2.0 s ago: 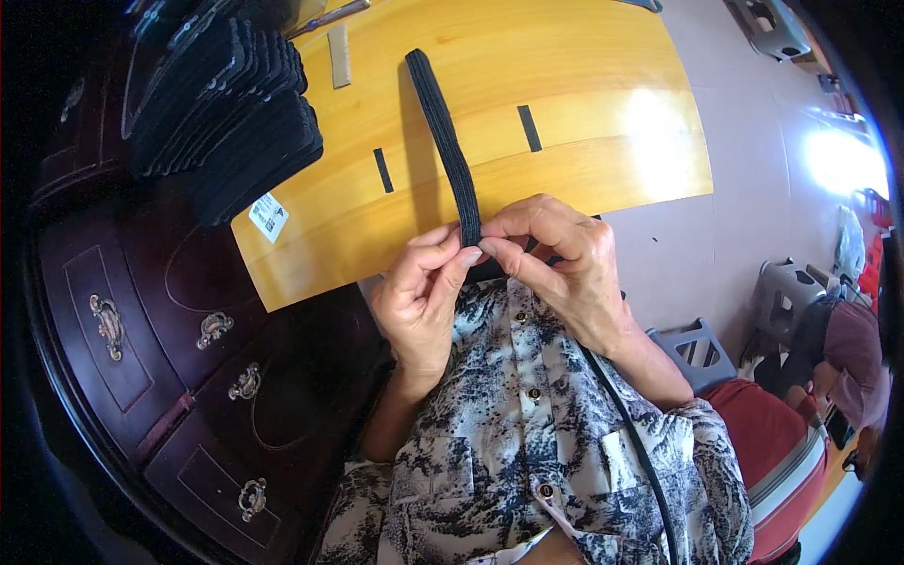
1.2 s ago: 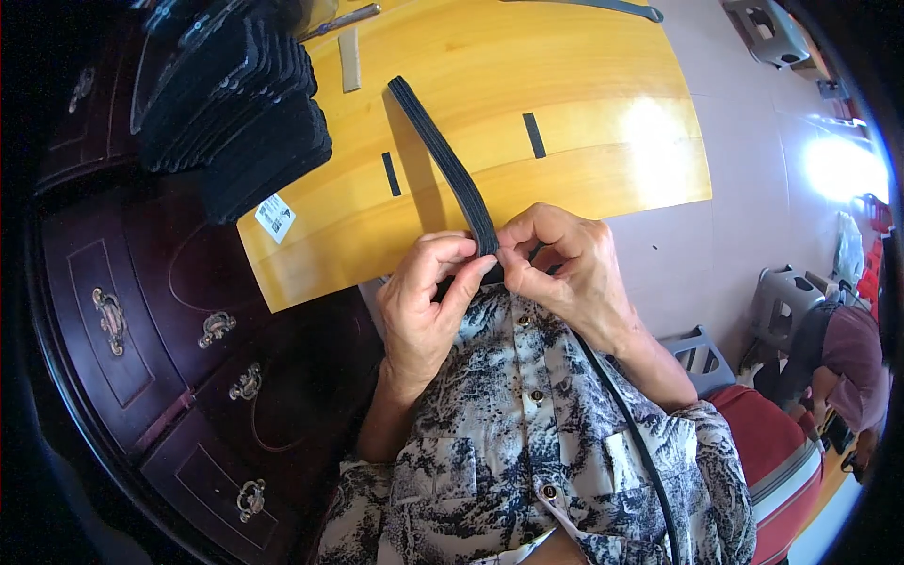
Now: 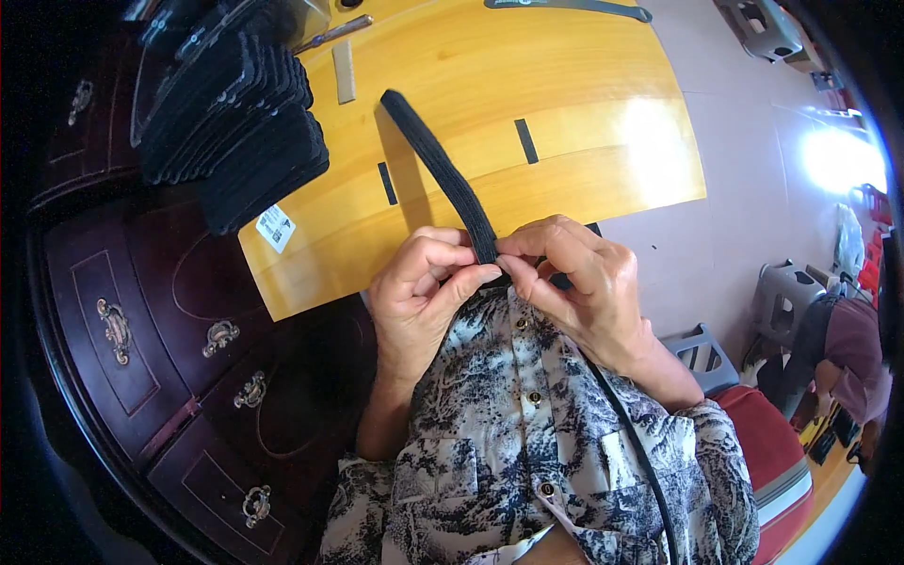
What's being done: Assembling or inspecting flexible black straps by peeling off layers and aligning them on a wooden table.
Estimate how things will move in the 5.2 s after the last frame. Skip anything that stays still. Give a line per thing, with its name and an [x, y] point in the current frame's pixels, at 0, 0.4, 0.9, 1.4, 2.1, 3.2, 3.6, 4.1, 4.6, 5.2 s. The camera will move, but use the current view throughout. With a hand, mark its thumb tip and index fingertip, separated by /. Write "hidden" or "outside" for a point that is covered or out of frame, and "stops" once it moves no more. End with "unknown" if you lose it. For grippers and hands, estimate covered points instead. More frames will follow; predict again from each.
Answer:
stack of black straps: [444, 171] [443, 169] [437, 168] [462, 161] [460, 156] [480, 165] [486, 171] [481, 158] [449, 165] [542, 236]
left hand: [491, 271]/[474, 261] [493, 261]/[478, 242] [487, 257]/[477, 243] [481, 265]/[469, 254] [480, 265]/[467, 249] [489, 268]/[463, 258] [462, 261]/[463, 254] [462, 261]/[488, 265] [485, 261]/[506, 262] [481, 388]/[470, 384]
right hand: [514, 266]/[517, 249] [507, 252]/[522, 240] [501, 246]/[519, 235] [499, 263]/[515, 254] [502, 269]/[514, 255] [501, 278]/[525, 271] [509, 259]/[535, 268] [470, 309]/[459, 239] [485, 228]/[466, 208] unknown

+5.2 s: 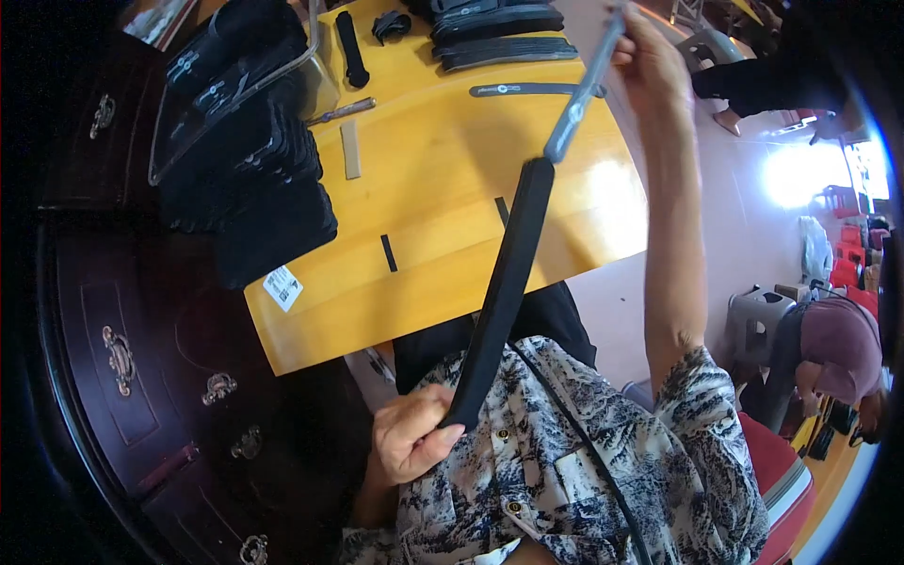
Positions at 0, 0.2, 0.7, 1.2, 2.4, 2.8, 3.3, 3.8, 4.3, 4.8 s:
stack of black straps: [504, 294] [426, 294] [430, 231] [399, 232] [386, 263] [434, 256] [431, 257] [434, 261] [451, 258] [446, 264]
black strap with white logo: [590, 78] [673, 58] [528, 137] [563, 127] [549, 123] stops
left hand: [463, 422]/[453, 420] [432, 393]/[437, 392] [433, 306]/[446, 309] [429, 305]/[434, 309] [435, 319]/[416, 319] [461, 338]/[436, 326] [469, 331]/[457, 322] [476, 328]/[468, 319] [484, 335]/[473, 325] [477, 343]/[459, 334]
right hand: [634, 11]/[616, 13] [736, 67]/[718, 68] [625, 105]/[603, 109] [619, 118]/[617, 126] [463, 307]/[459, 294] [471, 329]/[469, 313] [488, 324]/[492, 311] [493, 318]/[500, 307] [500, 321]/[503, 317] [486, 330]/[491, 337]

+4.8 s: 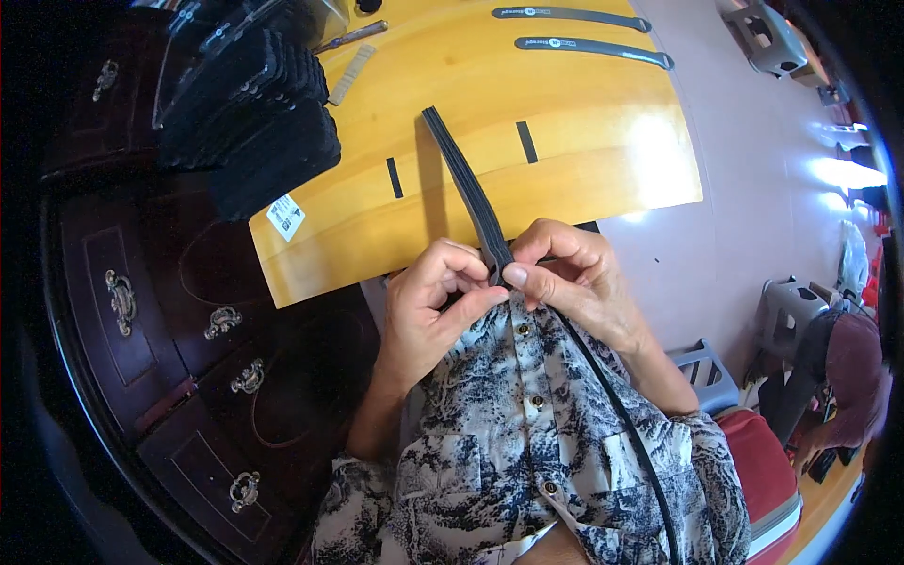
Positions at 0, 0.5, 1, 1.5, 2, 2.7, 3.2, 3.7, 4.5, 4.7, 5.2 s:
stack of black straps: [470, 191] [433, 202] [498, 223] [505, 234] [508, 234] [521, 258] [510, 271] [471, 262] [471, 296] [481, 290] [469, 286]
left hand: [500, 287]/[479, 274] [421, 169]/[431, 156] [501, 228]/[490, 196] [522, 232]/[503, 169] [521, 229]/[503, 182] [511, 231]/[509, 202] [472, 203]/[490, 194] [423, 191]/[441, 185] [429, 208]/[444, 205] [441, 208]/[456, 211] [426, 197]/[448, 183]
right hand: [511, 273]/[517, 282] [490, 321]/[499, 305] [528, 192]/[521, 143] [532, 216]/[518, 175] [528, 214]/[533, 202] [531, 234]/[542, 238] [504, 221]/[523, 221] [477, 210]/[496, 222] [474, 226]/[504, 243] [476, 227]/[507, 246] [459, 231]/[487, 236]

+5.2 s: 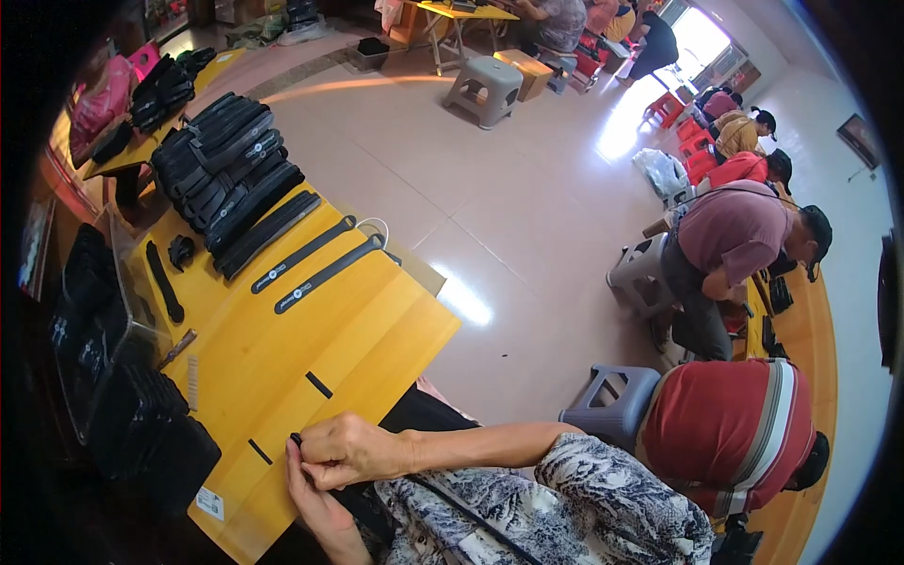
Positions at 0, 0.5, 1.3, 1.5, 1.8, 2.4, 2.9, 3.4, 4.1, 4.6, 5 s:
stack of black straps: [343, 497] [328, 503] [214, 344] [205, 321] [198, 328] [230, 363] stops
black strap with white logo: hidden hidden [294, 440] [325, 435] [433, 477] [369, 457] [330, 420] [319, 431] [328, 442] [316, 426] [316, 409]
left hand: [287, 452]/[296, 432] [285, 465]/[293, 459] [145, 295]/[168, 293] [134, 272]/[155, 271] [130, 281]/[144, 275] [258, 412]/[269, 393] [274, 428]/[281, 414] [281, 433]/[284, 425] [289, 486]/[273, 482] [274, 472]/[274, 464] [277, 450]/[283, 445]
right hand: [310, 469]/[330, 462] [293, 465]/[315, 479] [357, 495]/[385, 487] [423, 505]/[449, 492] [501, 500]/[516, 490] [418, 469]/[429, 474] [389, 456]/[378, 447] [398, 429]/[407, 435] [394, 402]/[385, 390] [365, 379]/[364, 376] [368, 351]/[374, 353]

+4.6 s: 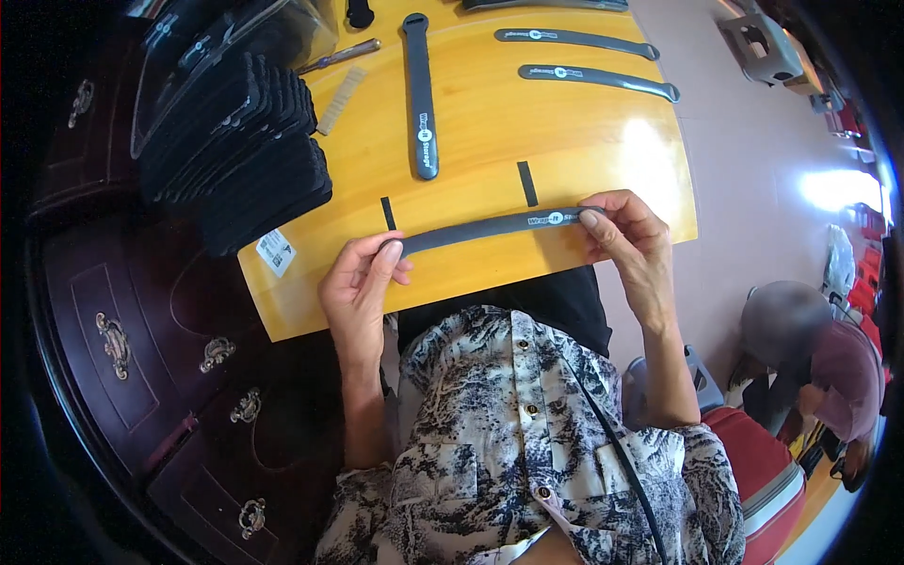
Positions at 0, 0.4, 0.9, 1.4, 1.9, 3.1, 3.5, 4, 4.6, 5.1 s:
black strap with white logo: [494, 226] [512, 207] [511, 197] [484, 219] [476, 208] [484, 204] [484, 200] [475, 196] stops
left hand: [394, 249]/[399, 238] [424, 227]/[433, 225] [421, 207]/[427, 202] [397, 250]/[396, 237] [391, 231]/[383, 228] [394, 229]/[385, 226] [394, 228]/[387, 228] [423, 235]/[410, 205] unknown
right hand: [591, 215]/[586, 209] [616, 191]/[615, 196] [625, 200]/[621, 202] [590, 208]/[591, 215] [586, 199]/[593, 213] [583, 191]/[591, 199] [582, 183]/[593, 194] [572, 197]/[583, 187] [520, 251]/[515, 173] [588, 134]/[582, 91]

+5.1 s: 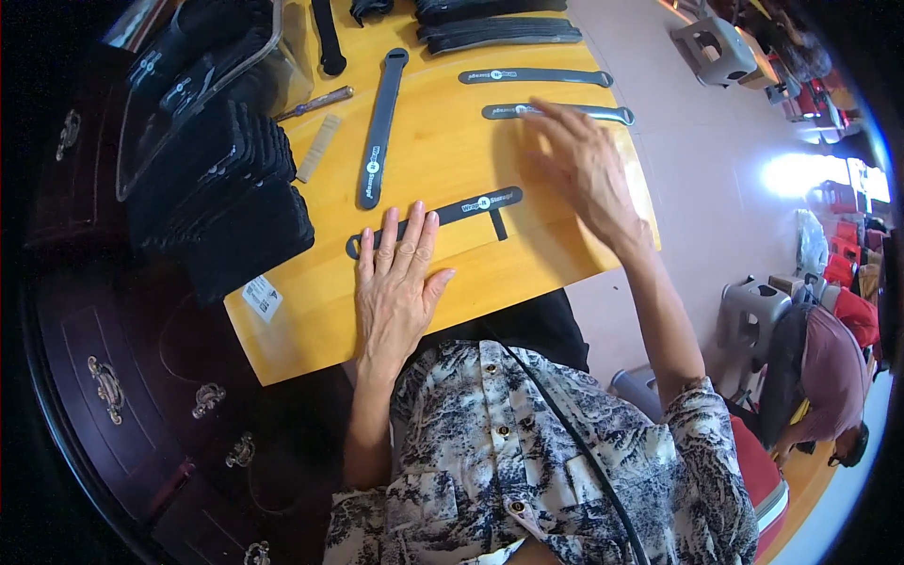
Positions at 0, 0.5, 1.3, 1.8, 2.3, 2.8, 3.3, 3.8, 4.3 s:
black strap with white logo: [561, 112] [556, 131] [506, 235] [458, 241] [434, 254] [422, 249] [422, 248] [423, 249] [441, 242]
left hand: [451, 272]/[433, 215] [493, 255]/[485, 191] [429, 286]/[438, 284] [373, 289]/[376, 281] [365, 296]/[357, 286] [361, 285]/[350, 281] [363, 285]/[349, 283] stops
right hand: [536, 156]/[528, 116] [558, 135]/[547, 111] [540, 216]/[533, 214] [558, 227]/[555, 233] [555, 236]/[562, 242] [554, 225]/[561, 234] [553, 225]/[561, 236] [553, 226]/[560, 236] [549, 232]/[557, 239]

